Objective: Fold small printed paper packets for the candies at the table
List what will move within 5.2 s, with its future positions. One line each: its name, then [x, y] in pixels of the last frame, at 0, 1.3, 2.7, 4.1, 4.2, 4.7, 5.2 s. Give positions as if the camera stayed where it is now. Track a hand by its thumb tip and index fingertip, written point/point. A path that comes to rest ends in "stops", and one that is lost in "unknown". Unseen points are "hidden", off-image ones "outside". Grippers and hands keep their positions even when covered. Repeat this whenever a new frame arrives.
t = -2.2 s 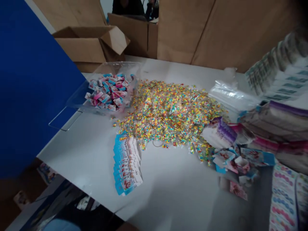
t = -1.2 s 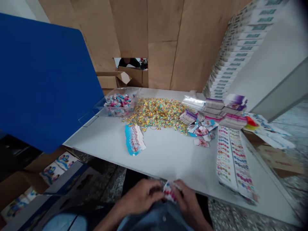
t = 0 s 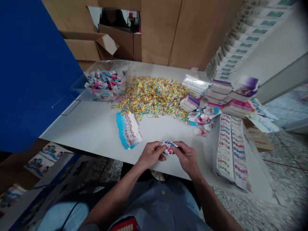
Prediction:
colorful nail sticker strip: [169, 148] [176, 137] [173, 134] [193, 143] [202, 136] [177, 131] [178, 131]
small blue printed paper packet: hidden hidden hidden [190, 119] [184, 128] [171, 143] [171, 137]
small yellow wrapped candy: hidden [155, 116] [173, 131] [190, 144] [201, 136] [175, 131] [176, 131]
left hand: [168, 146]/[168, 151] [156, 116]/[156, 115] [170, 132]/[170, 132] [187, 124]/[187, 116] [180, 132]/[183, 124] [166, 144]/[176, 140] [172, 145]/[173, 137]
right hand: [172, 148]/[169, 146] [178, 138]/[175, 138] [174, 130]/[170, 131] [195, 141]/[189, 144] [203, 135]/[197, 136] [179, 129]/[177, 132] [182, 130]/[178, 133]

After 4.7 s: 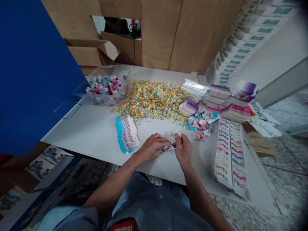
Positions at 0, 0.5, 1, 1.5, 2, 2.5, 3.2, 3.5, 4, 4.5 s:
colorful nail sticker strip: [174, 136] [176, 136] [178, 136] [169, 142] [167, 146] hidden hidden hidden hidden hidden
small blue printed paper packet: [168, 148] [169, 142] [166, 143] [166, 147] [165, 147] [166, 145] [167, 146] stops
left hand: [164, 149]/[173, 146] [169, 150]/[170, 142] [167, 148]/[165, 143] [168, 151]/[166, 145] [168, 151]/[165, 145] [167, 151]/[165, 146] [166, 146]/[167, 146] [169, 146]/[167, 147] [168, 148]/[168, 146] [168, 151]/[169, 147]
right hand: [176, 134]/[175, 137] [179, 135]/[176, 138] [180, 137]/[176, 139] [170, 144]/[169, 145] [169, 147]/[165, 146] [168, 151]/[164, 148] [169, 151]/[166, 147] [177, 146]/[174, 145] [171, 149]/[169, 147] [171, 152]/[168, 148]

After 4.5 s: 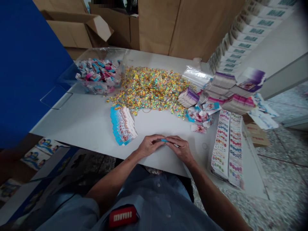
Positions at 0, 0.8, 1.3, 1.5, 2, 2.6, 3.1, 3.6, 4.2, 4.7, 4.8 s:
small blue printed paper packet: [164, 140] [165, 141] [165, 143] [165, 142] [165, 141] [80, 36] hidden hidden hidden hidden hidden
colorful nail sticker strip: hidden hidden hidden hidden hidden hidden hidden [219, 142] [219, 142] [222, 140] [224, 138]
left hand: [164, 143]/[166, 139] [164, 142]/[166, 141] [163, 147]/[166, 144] [162, 147]/[165, 145] [162, 146]/[164, 143] [150, 132]/[150, 133] [173, 135]/[172, 135] [192, 141]/[189, 142] [191, 143]/[189, 144] [191, 142]/[189, 144] [194, 139]/[192, 136]
right hand: [167, 144]/[165, 140] [168, 143]/[165, 141] [168, 147]/[165, 144] [168, 146]/[164, 145] [168, 145]/[164, 143] [140, 87]/[139, 80] [234, 138]/[237, 128] [223, 136]/[221, 133] [224, 132]/[221, 130] [228, 130]/[225, 131] [234, 129]/[231, 129]

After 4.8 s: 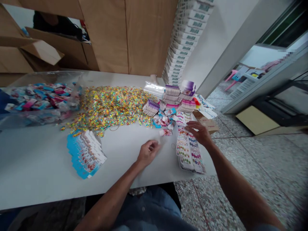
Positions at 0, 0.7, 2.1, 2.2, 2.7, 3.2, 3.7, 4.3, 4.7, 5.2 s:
colorful nail sticker strip: [183, 137] [149, 148] [146, 150] [147, 153] [144, 151] [143, 155] [149, 154] [154, 149] [154, 144] [159, 153]
small multicolored wrapped candy: hidden hidden hidden hidden hidden hidden hidden [145, 128] [152, 143] [157, 153]
left hand: [161, 146]/[160, 143] [150, 147]/[149, 153] [144, 156]/[146, 157] [144, 155]/[145, 157] [142, 157]/[144, 152] [141, 154]/[138, 150] [141, 132]/[142, 132] [146, 129]/[145, 131] [151, 148]/[151, 148] [165, 133]/[163, 136]
right hand: [187, 128]/[185, 129] [152, 153]/[151, 138] [149, 152]/[147, 144] [146, 157]/[144, 147] [148, 157]/[145, 155] [145, 154]/[146, 150] [152, 152]/[151, 153] [156, 148]/[154, 148] [156, 142]/[153, 142] [159, 154]/[158, 153]

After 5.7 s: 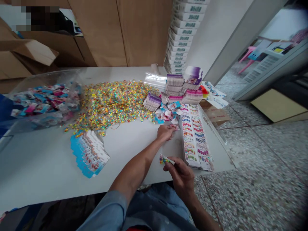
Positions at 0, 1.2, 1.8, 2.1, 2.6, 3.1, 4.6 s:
colorful nail sticker strip: [167, 160] [149, 147] [148, 149] [147, 149] [147, 151] [149, 152] hidden
small pink printed paper packet: [173, 128] [148, 150] stops
small multicolored wrapped candy: [163, 161] [148, 149] [148, 152] [147, 152] [146, 151] hidden hidden
left hand: [175, 127]/[174, 131] [146, 154]/[147, 150] [146, 155]/[146, 150] [148, 155]/[146, 150] [148, 154]/[146, 152] [147, 156]/[146, 153] [148, 159]/[149, 153]
right hand: [167, 165]/[165, 161] [152, 149]/[149, 148] [148, 149]/[145, 150] [148, 150]/[144, 149] [149, 152]/[146, 153] [150, 156]/[147, 152] [152, 154]/[149, 156]

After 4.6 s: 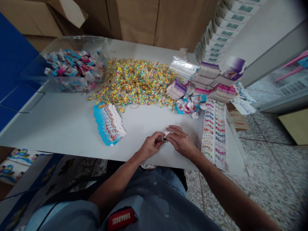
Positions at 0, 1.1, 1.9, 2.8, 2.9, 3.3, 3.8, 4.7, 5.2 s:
small pink printed paper packet: [165, 136] [167, 136] [168, 138] [167, 138] [167, 139] [167, 138] [168, 138] [89, 60] hidden
left hand: [164, 143]/[165, 137] [168, 138]/[168, 137] [167, 140]/[168, 138] [166, 140]/[168, 139] [165, 141]/[168, 139] [162, 142]/[167, 140] [162, 141]/[167, 140] [97, 77]/[99, 69] [149, 120]/[149, 115]
right hand: [169, 138]/[165, 140] [171, 141]/[168, 138] [170, 140]/[168, 138] [170, 141]/[167, 139] [170, 143]/[167, 140] [170, 144]/[166, 141] [171, 142]/[166, 139] [193, 148]/[188, 142] [222, 129]/[224, 119]

